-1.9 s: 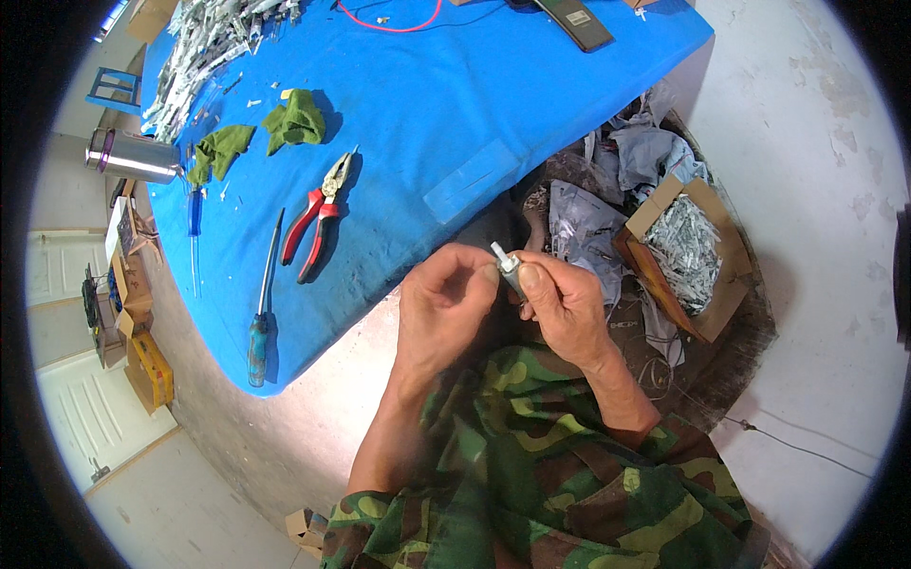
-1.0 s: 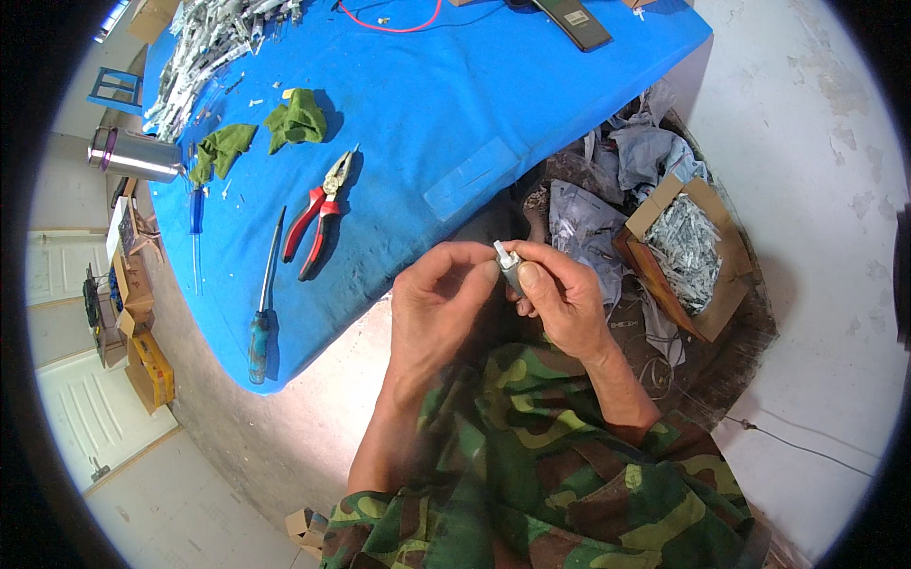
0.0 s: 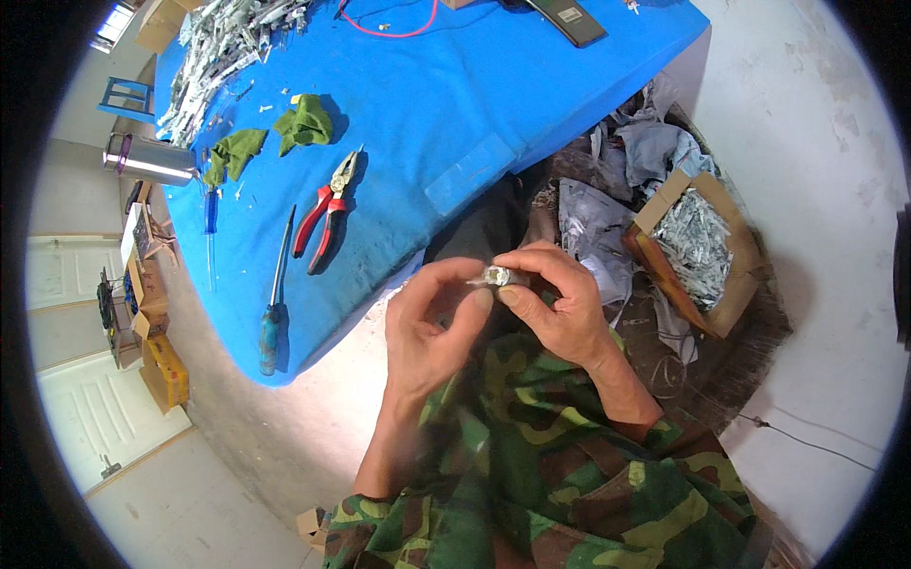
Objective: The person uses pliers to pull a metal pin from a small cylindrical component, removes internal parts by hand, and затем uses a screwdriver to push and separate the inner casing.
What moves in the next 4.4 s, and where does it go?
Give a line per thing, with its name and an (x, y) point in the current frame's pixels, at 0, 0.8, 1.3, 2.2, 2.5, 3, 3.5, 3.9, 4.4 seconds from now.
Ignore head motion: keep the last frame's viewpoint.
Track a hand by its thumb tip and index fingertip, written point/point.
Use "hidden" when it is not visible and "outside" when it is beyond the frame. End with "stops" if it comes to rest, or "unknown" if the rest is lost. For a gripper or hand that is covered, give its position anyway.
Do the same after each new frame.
small metal cylindrical component with pin: (500, 276) (514, 296) (504, 304) (512, 301) (517, 300) (513, 293) (503, 303) (504, 308) (546, 226)
left hand: (480, 287)/(477, 270) (480, 299)/(477, 286) (474, 298)/(476, 293) (485, 301)/(483, 294) (487, 301)/(482, 296) (484, 301)/(479, 294) (475, 308)/(471, 299) (471, 307)/(470, 303) (454, 290)/(448, 279)
right hand: (504, 293)/(503, 260) (505, 309)/(514, 279) (511, 311)/(517, 295) (514, 309)/(524, 292) (509, 313)/(524, 283) (507, 315)/(513, 278) (504, 314)/(505, 290) (497, 320)/(503, 290) (557, 235)/(542, 228)

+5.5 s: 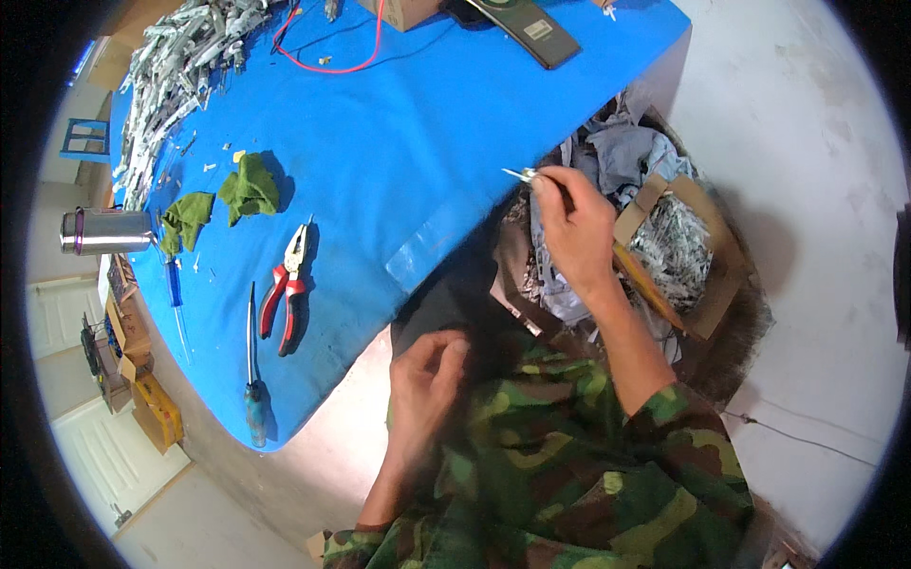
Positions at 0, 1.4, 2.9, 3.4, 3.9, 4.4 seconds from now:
small metal cylindrical component with pin: (531, 176) (521, 286) (487, 356) (484, 360) (481, 357) (495, 343)
left hand: (461, 347)/(459, 345) (466, 346)/(461, 332) (467, 362)/(466, 358) (467, 364)/(460, 366) (464, 361)/(458, 361) (361, 376)/(356, 374)
right hand: (540, 187)/(543, 180) (540, 269)/(513, 272) (495, 348)/(484, 345) (492, 353)/(480, 352) (491, 350)/(480, 351) (504, 323)/(482, 328)

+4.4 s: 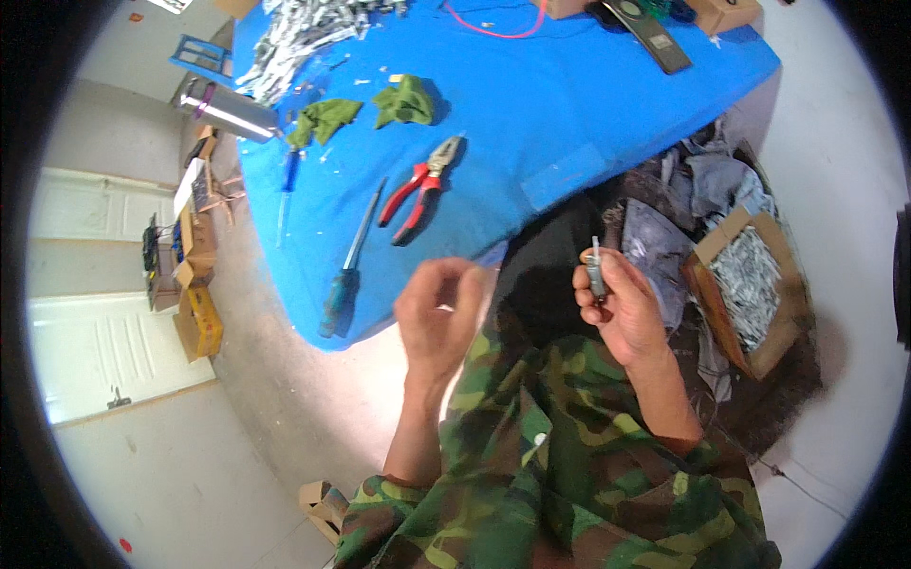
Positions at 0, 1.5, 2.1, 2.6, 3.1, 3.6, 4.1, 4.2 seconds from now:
small metal cylindrical component with pin: (596, 276) (546, 283) (554, 292) (551, 293) (560, 287) (571, 281) stops
thin screwdriver with royal blue handle: (286, 189) (266, 269) (450, 336) (465, 336) (488, 345) (518, 345) (498, 330) (496, 324)
left hand: (471, 274)/(465, 274) (254, 280)/(242, 259) (448, 349)/(422, 338) (463, 350)/(444, 343) (489, 359)/(468, 355) (516, 357)/(503, 361) (501, 344)/(481, 338) (496, 337)/(477, 331)
right hand: (608, 258)/(588, 259) (554, 273)/(534, 264) (563, 288)/(551, 272) (562, 288)/(553, 274) (573, 282)/(559, 267) (585, 274)/(569, 261) stops

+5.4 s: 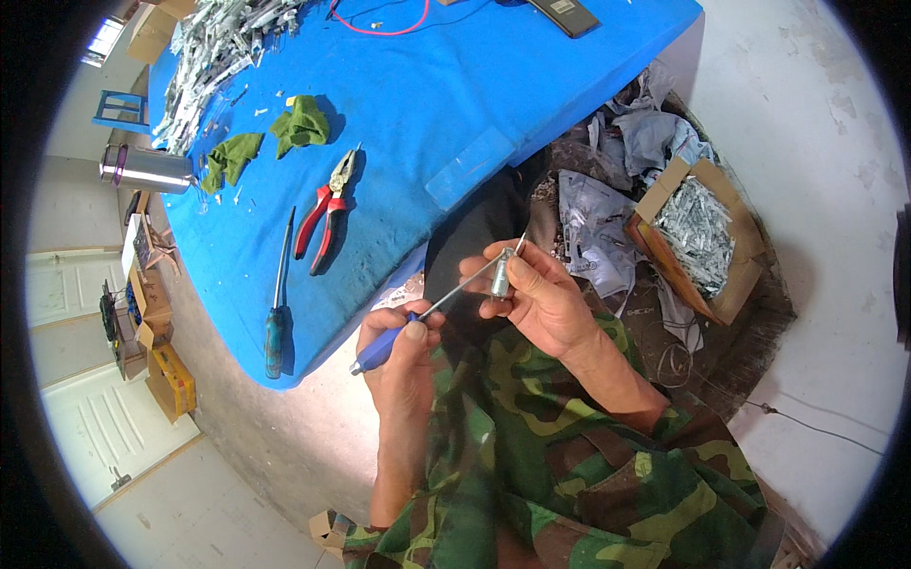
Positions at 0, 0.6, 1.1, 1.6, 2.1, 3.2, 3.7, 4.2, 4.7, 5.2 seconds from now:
small metal cylindrical component with pin: (503, 275) (499, 295) (498, 316) (499, 342) (522, 307) (509, 293) (510, 288) (506, 280) (514, 276) (549, 255)
thin screwdriver with royal blue handle: (414, 321) (400, 317) (402, 303) (401, 315) (390, 323) (466, 321) (472, 308) (473, 307) (481, 297) (427, 280)
left hand: (414, 326)/(398, 321) (383, 313)/(383, 311) (382, 289)/(392, 288) (385, 293)/(397, 303) (363, 299)/(374, 305) (489, 299)/(486, 295) (488, 294)/(482, 296) (485, 286)/(477, 293) (489, 278)/(481, 281) (446, 268)/(444, 274)
right hand: (517, 260)/(492, 247) (507, 283)/(483, 275) (503, 301)/(477, 306) (499, 331)/(478, 335) (521, 305)/(502, 297) (506, 312)/(503, 280) (512, 301)/(515, 278) (516, 292)/(502, 272) (523, 284)/(520, 262) (546, 272)/(542, 247)

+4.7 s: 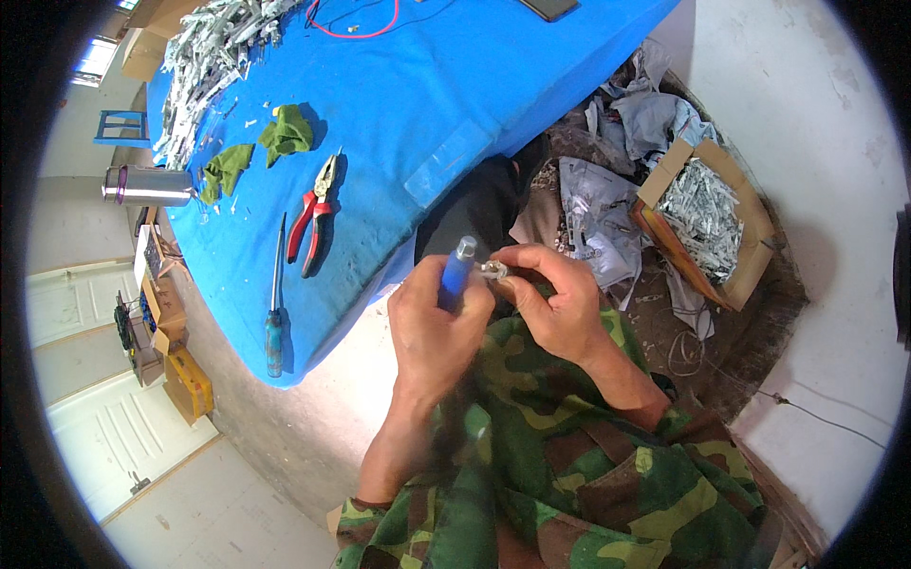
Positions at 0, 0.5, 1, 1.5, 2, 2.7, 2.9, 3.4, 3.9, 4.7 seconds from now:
small metal cylindrical component with pin: (494, 270) (528, 249) (577, 223) (584, 218) (514, 257) (461, 305) (463, 309) (470, 305) (472, 314) (470, 315)
thin screwdriver with royal blue handle: (450, 294) (397, 280) (480, 261) (302, 269) (242, 278) (252, 287) stops
left hand: (467, 274)/(461, 277) (427, 265)/(426, 271) (513, 252)/(512, 243) (302, 249)/(304, 235) (248, 269)/(238, 257) (409, 303)/(405, 281) (439, 306)/(440, 300) (440, 304)/(435, 306) (436, 313)/(437, 318) (432, 314)/(438, 326)
right hand: (503, 278)/(499, 257) (525, 266)/(520, 241) (593, 222)/(569, 197) (598, 212)/(574, 197) (524, 260)/(504, 249) (479, 289)/(456, 308) (475, 294)/(453, 309) (473, 311)/(469, 301) (470, 324)/(468, 301) (472, 325)/(468, 304)

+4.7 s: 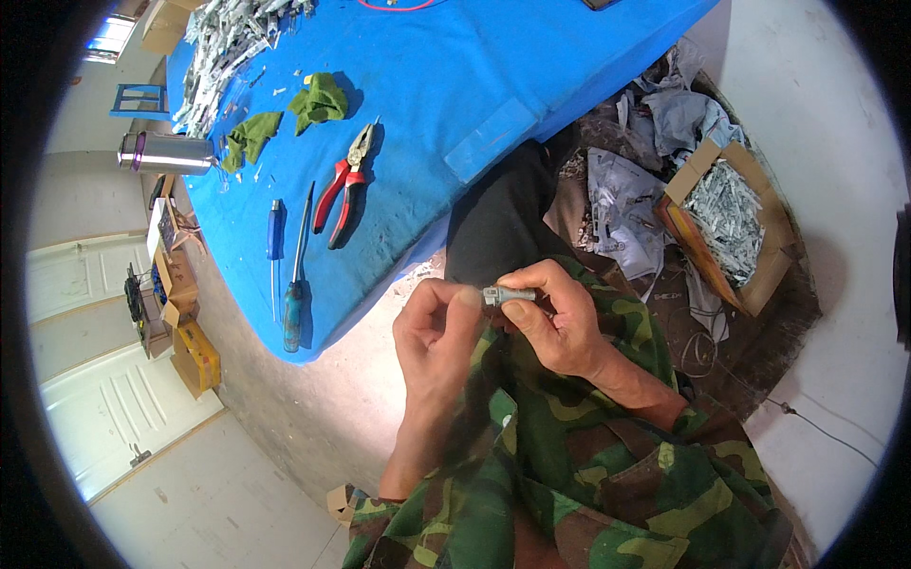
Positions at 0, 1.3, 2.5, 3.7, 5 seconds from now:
small metal cylindrical component with pin: (508, 296) (511, 292) (505, 286) (486, 274) (490, 248)
left hand: (470, 292)/(474, 305) (474, 296)/(472, 295) (480, 301)/(475, 287) (347, 283)/(347, 277) (301, 277)/(283, 272)
right hand: (510, 306)/(507, 284) (500, 303)/(506, 281) (517, 279)/(500, 282) (496, 278)/(479, 265) (497, 245)/(479, 234)

